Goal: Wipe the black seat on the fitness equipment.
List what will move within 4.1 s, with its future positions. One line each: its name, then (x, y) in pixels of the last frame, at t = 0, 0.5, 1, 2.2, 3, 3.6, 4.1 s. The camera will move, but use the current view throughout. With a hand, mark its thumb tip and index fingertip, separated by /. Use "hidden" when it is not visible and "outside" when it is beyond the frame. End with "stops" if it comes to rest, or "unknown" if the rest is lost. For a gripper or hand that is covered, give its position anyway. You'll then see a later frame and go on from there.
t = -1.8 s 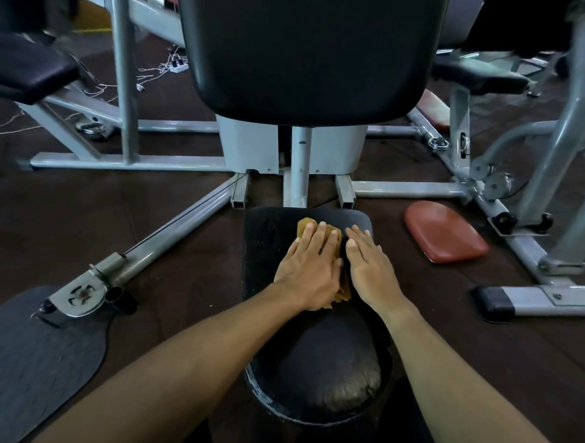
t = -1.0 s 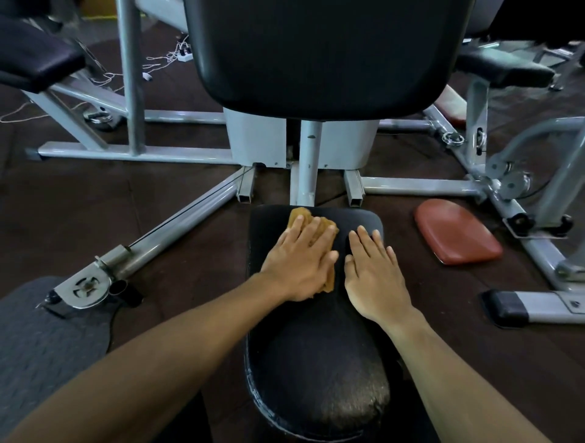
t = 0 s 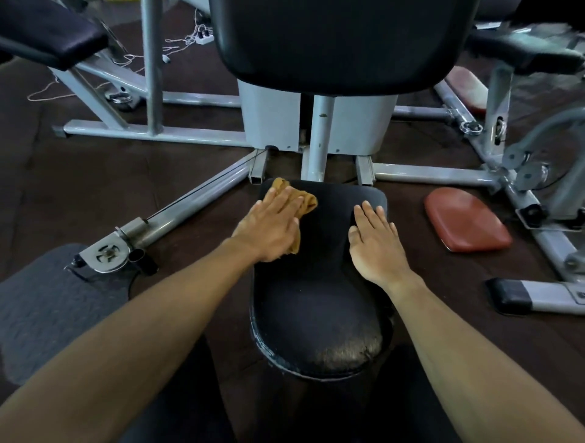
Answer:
yellow-brown sponge cloth: (291, 208) (320, 250) (316, 284) (300, 265) (335, 281) (333, 211) (321, 240)
left hand: (296, 218)/(299, 193) (320, 262)/(324, 230) (331, 324)/(329, 277) (297, 280)/(309, 250) (294, 224)/(286, 201) stops
right hand: (355, 227)/(358, 204) (353, 227)/(358, 206) (353, 227)/(358, 206) (354, 227)/(358, 207) (335, 298)/(327, 263) (315, 224)/(316, 195) (314, 257)/(313, 222)

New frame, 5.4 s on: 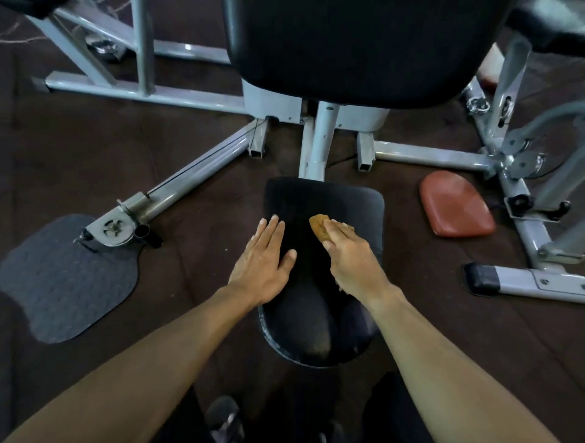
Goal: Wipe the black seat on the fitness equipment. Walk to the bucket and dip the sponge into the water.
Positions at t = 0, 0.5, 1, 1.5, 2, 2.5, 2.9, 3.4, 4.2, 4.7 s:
yellow-brown sponge cloth: (324, 232) (324, 179) hidden hidden hidden hidden hidden outside outside outside
left hand: (292, 249)/(280, 218) (271, 210)/(242, 144) unknown
right hand: (328, 242)/(328, 219) (352, 205)/(338, 156) unknown

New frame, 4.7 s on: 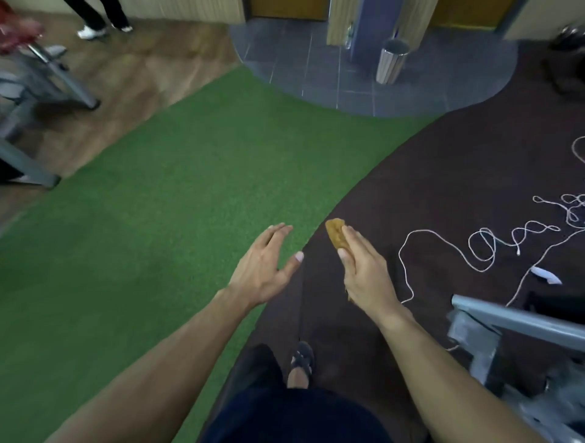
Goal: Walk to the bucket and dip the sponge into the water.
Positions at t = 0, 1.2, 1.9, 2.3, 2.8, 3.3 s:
yellow-brown sponge cloth: (336, 235) (427, 20) outside outside outside (396, 44)
left hand: (301, 252)/(288, 224) (412, 17)/(403, 12) outside outside outside (393, 39)/(388, 41)
right hand: (343, 250)/(344, 227) (429, 24)/(430, 21) outside outside outside (397, 44)/(398, 46)

